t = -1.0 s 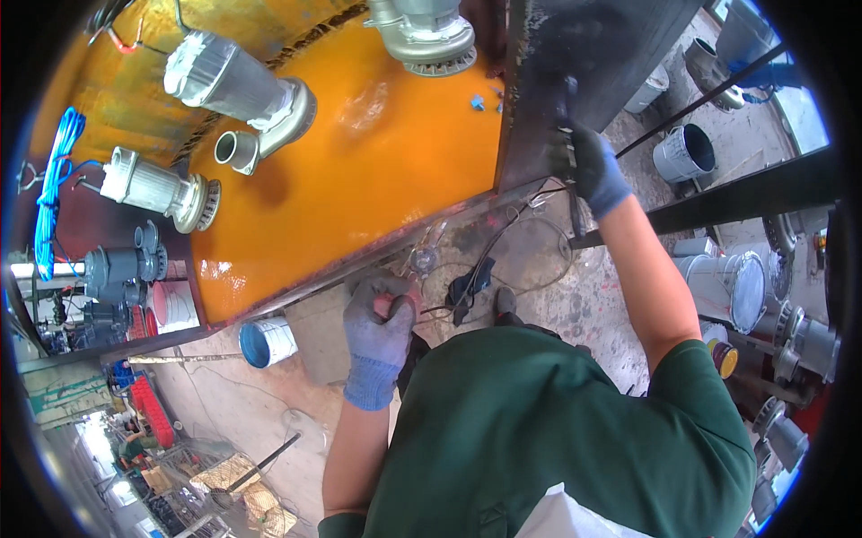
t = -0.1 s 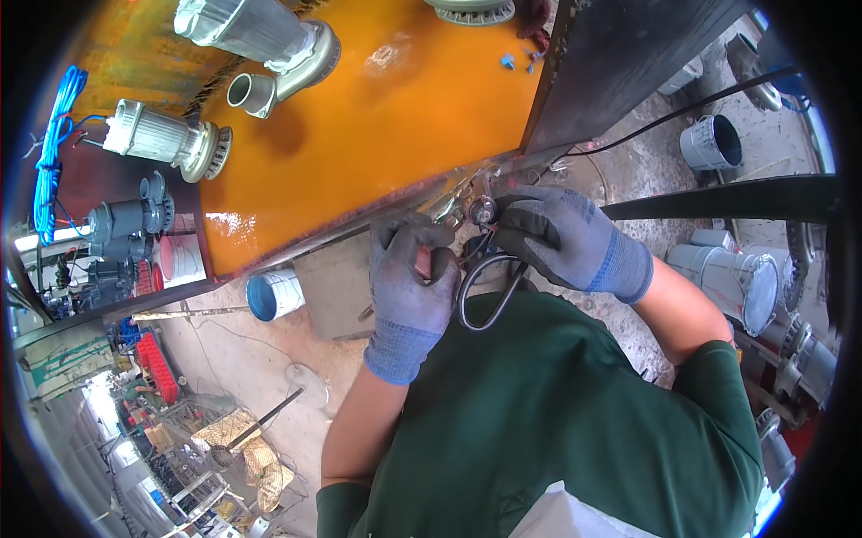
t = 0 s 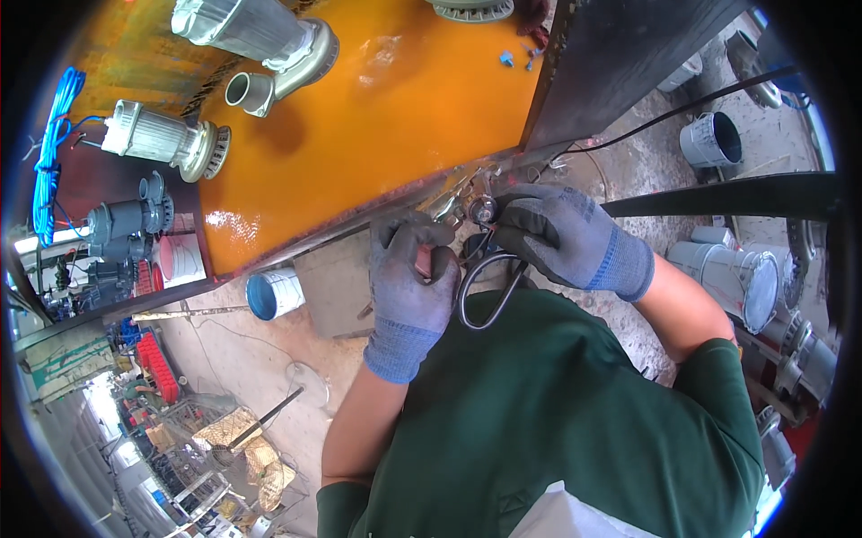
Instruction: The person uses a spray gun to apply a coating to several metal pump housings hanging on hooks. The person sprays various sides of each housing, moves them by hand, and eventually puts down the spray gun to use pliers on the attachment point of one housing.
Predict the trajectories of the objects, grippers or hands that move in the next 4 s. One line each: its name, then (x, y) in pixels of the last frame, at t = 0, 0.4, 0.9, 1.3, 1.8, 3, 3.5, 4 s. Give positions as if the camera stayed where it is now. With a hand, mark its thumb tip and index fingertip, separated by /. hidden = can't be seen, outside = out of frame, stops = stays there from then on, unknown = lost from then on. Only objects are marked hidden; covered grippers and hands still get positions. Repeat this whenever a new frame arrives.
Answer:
metal spray gun: (455, 211) (457, 210) (459, 211) (459, 210) (463, 199) (458, 191) (438, 199) (439, 175)
large black-handled scissors: (496, 261) (497, 262) (500, 264) (499, 261) (509, 256) (556, 200) (636, 43) (580, 2)
left hand: (441, 254)/(443, 239) (440, 253)/(444, 240) (439, 255)/(444, 239) (441, 253)/(445, 236) (447, 243)/(448, 228) (442, 230)/(441, 219) (417, 238)/(416, 226) (413, 214)/(404, 187)
right hand: (507, 240)/(497, 219) (508, 241)/(495, 216) (511, 240)/(503, 224) (508, 240)/(498, 225) (512, 221)/(494, 223) (558, 143)/(537, 143) outside (601, 134)/(595, 112)

